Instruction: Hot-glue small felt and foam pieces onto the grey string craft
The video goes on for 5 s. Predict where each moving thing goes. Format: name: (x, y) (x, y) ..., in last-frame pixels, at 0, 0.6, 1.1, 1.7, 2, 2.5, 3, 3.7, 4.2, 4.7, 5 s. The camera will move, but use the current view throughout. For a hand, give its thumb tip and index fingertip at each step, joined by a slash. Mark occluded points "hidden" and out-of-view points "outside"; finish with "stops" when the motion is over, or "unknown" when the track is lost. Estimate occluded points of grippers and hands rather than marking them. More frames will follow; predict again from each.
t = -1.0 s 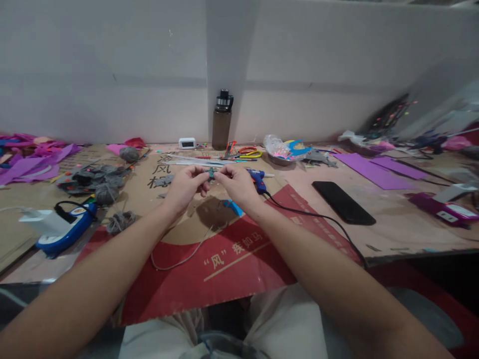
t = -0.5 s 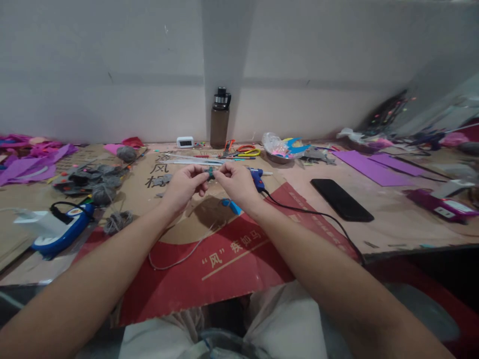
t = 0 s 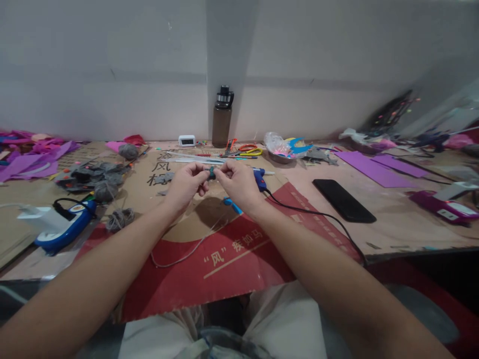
small grey and teal craft piece on grey string: (212, 174) (214, 175) (212, 177) (215, 177) (212, 177) (208, 176) (213, 176) (196, 168) (201, 171) (195, 165) (195, 167)
blue hot glue gun: (258, 177) (258, 177) (258, 177) (258, 177) (258, 177) (258, 177) (258, 177) (251, 162) (247, 153) (229, 158) (226, 160)
left hand: (212, 172)/(210, 171) (216, 174)/(214, 175) (215, 175)/(211, 178) (219, 180)/(215, 177) (216, 177)/(211, 180) (210, 175)/(207, 175) (216, 175)/(212, 177) (198, 165)/(197, 168) (204, 169)/(201, 172) (199, 166)/(195, 168) (199, 166)/(196, 168)
right hand: (217, 169)/(221, 178) (218, 170)/(216, 173) (215, 174)/(215, 176) (219, 173)/(220, 176) (216, 176)/(216, 178) (212, 175)/(210, 175) (216, 174)/(216, 175) unknown

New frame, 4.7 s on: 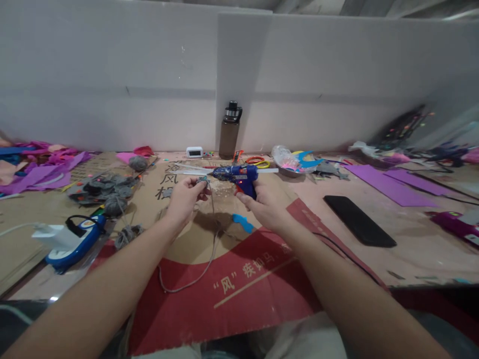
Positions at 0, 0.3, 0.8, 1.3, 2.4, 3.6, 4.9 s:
small grey and teal craft piece on grey string: (205, 182) (206, 183) (206, 183) (206, 183) (207, 183) (215, 188) (222, 198)
blue hot glue gun: (241, 177) (238, 179) (237, 179) (236, 181) (237, 181) (267, 198) (267, 198)
left hand: (209, 182)/(205, 184) (209, 182)/(206, 184) (209, 182)/(206, 184) (209, 182)/(206, 184) (210, 183)/(206, 184) (216, 190)/(210, 188) (221, 200)/(222, 195)
right hand: (237, 192)/(235, 185) (235, 194)/(230, 178) (235, 194)/(231, 178) (234, 196)/(231, 183) (235, 195)/(231, 180) (219, 192)/(221, 188) (224, 189)/(226, 193)

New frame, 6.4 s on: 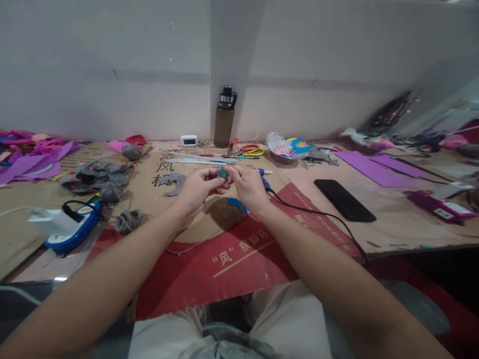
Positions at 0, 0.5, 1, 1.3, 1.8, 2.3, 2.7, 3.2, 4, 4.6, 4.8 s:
small grey and teal craft piece on grey string: (222, 174) (221, 174) (214, 171) (214, 171) (217, 170) (215, 171) (212, 170) (221, 172) stops
left hand: (228, 180)/(226, 178) (226, 174)/(224, 179) (219, 171)/(215, 174) (220, 171)/(216, 174) (222, 173)/(221, 177) (222, 175)/(220, 177) (219, 173)/(214, 174) (225, 174)/(223, 179) (222, 175)/(218, 177) (220, 173)/(216, 174) (223, 175)/(219, 176)
right hand: (226, 166)/(229, 182) (225, 165)/(226, 183) (223, 175)/(224, 175) (225, 174)/(224, 179) (222, 172)/(225, 184) (220, 172)/(224, 185) (220, 171)/(223, 172) stops

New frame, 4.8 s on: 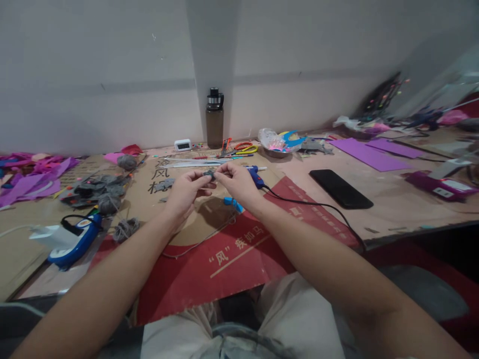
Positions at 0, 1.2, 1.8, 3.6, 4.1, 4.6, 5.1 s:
small grey and teal craft piece on grey string: (210, 175) (208, 178) (212, 180) (133, 160) (174, 158) (191, 167) (189, 164)
blue hot glue gun: (254, 175) (254, 175) (254, 175) (254, 175) (254, 175) (245, 152) (225, 162)
left hand: (214, 177)/(210, 178) (210, 175)/(206, 176) (212, 174)/(212, 178) (127, 155)/(127, 157) (171, 152)/(172, 156) (191, 161)/(188, 167) (184, 162)/(182, 167)
right hand: (215, 173)/(217, 176) (212, 174)/(215, 186) (214, 175)/(219, 179) (319, 195)/(299, 201) (257, 167)/(261, 175) (240, 166)/(240, 159) (221, 179)/(218, 171)

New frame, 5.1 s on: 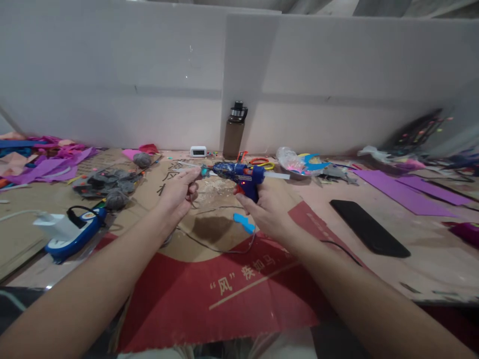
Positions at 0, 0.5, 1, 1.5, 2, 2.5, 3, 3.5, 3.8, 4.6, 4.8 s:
small grey and teal craft piece on grey string: (204, 172) (208, 174) (208, 175) (207, 174) (205, 172) (209, 173) (211, 172) (214, 176) (215, 178) (211, 182) (213, 184)
blue hot glue gun: (245, 176) (240, 178) (241, 179) (241, 178) (245, 177) (255, 185) (267, 193) stops
left hand: (201, 169)/(197, 173) (207, 170)/(203, 174) (206, 170)/(202, 175) (207, 170)/(203, 174) (204, 169)/(200, 174) (205, 170)/(205, 170) (207, 172)/(208, 172) (214, 177)/(212, 175) (215, 177)/(213, 176) (214, 179)/(210, 181) (215, 181)/(212, 183)

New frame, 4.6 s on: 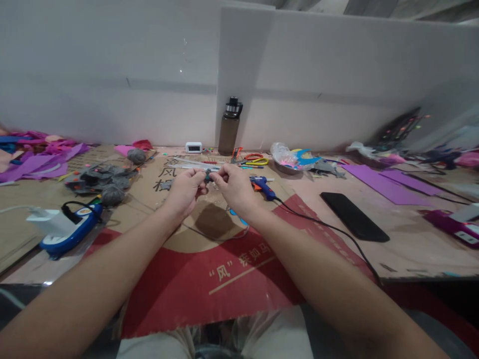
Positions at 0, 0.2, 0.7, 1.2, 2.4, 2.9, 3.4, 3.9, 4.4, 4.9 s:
small grey and teal craft piece on grey string: (208, 177) (210, 178) (214, 176) (210, 178) (213, 185) (189, 166) (169, 152) (193, 160) (200, 165) (204, 168)
blue hot glue gun: (260, 184) (260, 184) (260, 184) (260, 184) (260, 184) (260, 184) (260, 184) (250, 175) (239, 168) (236, 170)
small metal scissors: hidden hidden hidden hidden hidden (193, 196) (231, 243) (225, 244) stops
left hand: (210, 173)/(207, 175) (212, 175)/(209, 177) (210, 172)/(214, 174) (211, 175)/(209, 179) (210, 187)/(212, 186) (189, 170)/(189, 169) (169, 150)/(166, 151) (192, 160)/(189, 161) (199, 166)/(197, 167) (205, 167)/(200, 169)
right hand: (211, 173)/(219, 181) (213, 173)/(218, 177) (217, 173)/(220, 178) (214, 172)/(215, 181) (214, 181)/(214, 184) (202, 191)/(197, 196) (234, 207)/(229, 217) (254, 186)/(253, 186) (237, 187)/(234, 177) (237, 189)/(233, 173)

